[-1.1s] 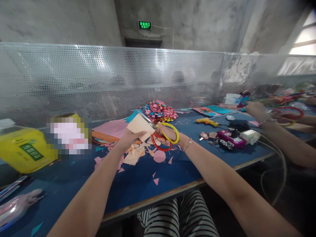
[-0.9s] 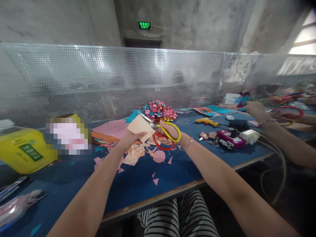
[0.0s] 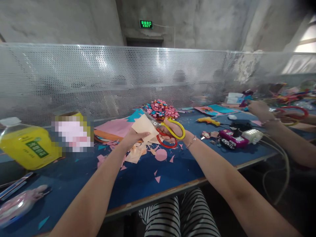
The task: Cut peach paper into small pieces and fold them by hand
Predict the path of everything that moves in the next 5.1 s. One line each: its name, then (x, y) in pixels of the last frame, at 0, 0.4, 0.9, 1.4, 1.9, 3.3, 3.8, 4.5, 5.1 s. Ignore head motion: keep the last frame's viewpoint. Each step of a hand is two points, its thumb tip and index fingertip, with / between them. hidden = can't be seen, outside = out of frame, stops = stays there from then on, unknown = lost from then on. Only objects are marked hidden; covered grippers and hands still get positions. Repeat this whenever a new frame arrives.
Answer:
scissors with yellow and red handles: (165, 130) (166, 130) (164, 131) (166, 129) hidden (171, 138) (171, 138) (171, 138) hidden
peach paper: (145, 128) (145, 127) (144, 127) (144, 127) (146, 129) (144, 126) (154, 124) (151, 124) (144, 121)
left hand: (151, 133)/(150, 125) (149, 134)/(149, 125) (150, 133)/(149, 126) (149, 132)/(148, 126) (150, 133)/(149, 130) (142, 131)/(143, 129) (146, 128)/(146, 127) (148, 128)/(146, 126) (141, 125)/(140, 126)

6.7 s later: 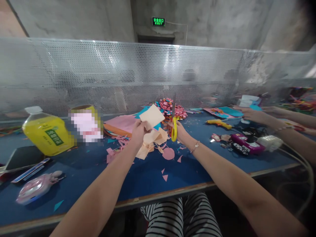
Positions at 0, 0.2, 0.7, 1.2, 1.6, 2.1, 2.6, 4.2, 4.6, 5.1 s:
scissors with yellow and red handles: (174, 123) (178, 122) (176, 124) (177, 123) (177, 123) (174, 124) (170, 125) (174, 130) (171, 134) (172, 133)
peach paper: (152, 117) (161, 124) (160, 127) (161, 129) (161, 124) (159, 124) (160, 130) (141, 115) (146, 114) (148, 113)
left hand: (148, 122)/(146, 123) (156, 126)/(155, 127) (157, 123)/(158, 129) (159, 127)/(154, 132) (157, 123)/(157, 127) (160, 127)/(156, 127) (159, 131)/(159, 131) (142, 119)/(138, 119) (144, 118)/(139, 118) (146, 117)/(143, 116)
right hand: (166, 122)/(169, 124) (166, 121)/(171, 122) (162, 126)/(170, 124) (163, 124)/(170, 123) (163, 126)/(170, 125) (162, 129)/(167, 126) (159, 130)/(165, 126) (166, 128)/(170, 128) (161, 132)/(168, 134) (161, 129)/(167, 136)

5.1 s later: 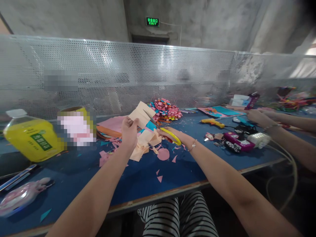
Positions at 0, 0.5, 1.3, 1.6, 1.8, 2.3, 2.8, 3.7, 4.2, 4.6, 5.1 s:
peach paper: (142, 115) (144, 115) (144, 115) (143, 115) (143, 115) (143, 114) (142, 116) (147, 117) (148, 118) stops
left hand: (140, 119)/(137, 117) (141, 119)/(138, 118) (141, 119)/(138, 118) (141, 119)/(139, 116) (141, 119)/(138, 116) (140, 119)/(137, 116) (140, 119)/(138, 116) (144, 120)/(143, 118) (146, 123)/(146, 123) (147, 124)/(147, 129) (147, 123)/(148, 123)

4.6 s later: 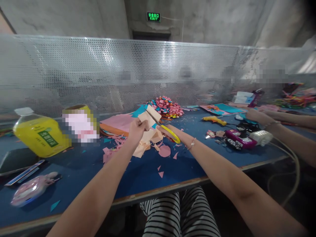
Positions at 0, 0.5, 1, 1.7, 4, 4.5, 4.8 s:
peach paper: (150, 117) (150, 117) (150, 117) (154, 117) (151, 124) (148, 129) (149, 133)
left hand: (149, 121)/(148, 126) (148, 121)/(149, 121) (148, 120)/(148, 118) (150, 122)/(150, 123) (147, 120)/(147, 123) (144, 123)/(145, 120) (146, 132)/(148, 127)
right hand: (156, 127)/(164, 135) (156, 127)/(165, 135) (157, 131)/(164, 135) (156, 126)/(164, 135) (155, 130)/(161, 136) (163, 134)/(170, 129) (165, 133)/(171, 128)

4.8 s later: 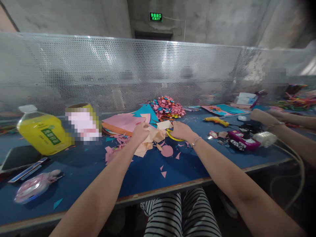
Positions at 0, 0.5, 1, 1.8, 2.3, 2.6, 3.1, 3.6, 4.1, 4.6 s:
peach paper: (151, 133) (160, 125) (157, 124) (159, 122) (163, 118) (162, 123) (159, 126) (157, 127) (157, 125) (161, 127)
left hand: (148, 132)/(151, 127) (157, 128)/(155, 130) (155, 126)/(154, 129) (152, 126)/(156, 125) (155, 126)/(161, 123) (157, 123)/(157, 121) (157, 123)/(155, 124) (155, 121)/(154, 123) (158, 125)/(158, 121) (161, 127)/(162, 123)
right hand: (167, 132)/(173, 128) (164, 133)/(168, 128) (163, 133)/(168, 128) (161, 121)/(162, 123) (164, 120)/(163, 116) (165, 124)/(160, 121) (164, 125)/(159, 121) (160, 127)/(153, 123) (159, 127)/(156, 120) (162, 122)/(162, 122)

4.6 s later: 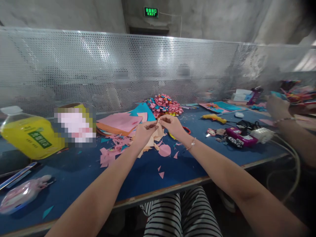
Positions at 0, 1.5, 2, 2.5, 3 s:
peach paper: (158, 126) (156, 127) (154, 127) (156, 129) (153, 122)
right hand: (159, 121)/(159, 121) (158, 123)/(161, 123) (154, 132)/(158, 129) (157, 125)/(160, 124) (159, 121)/(162, 122)

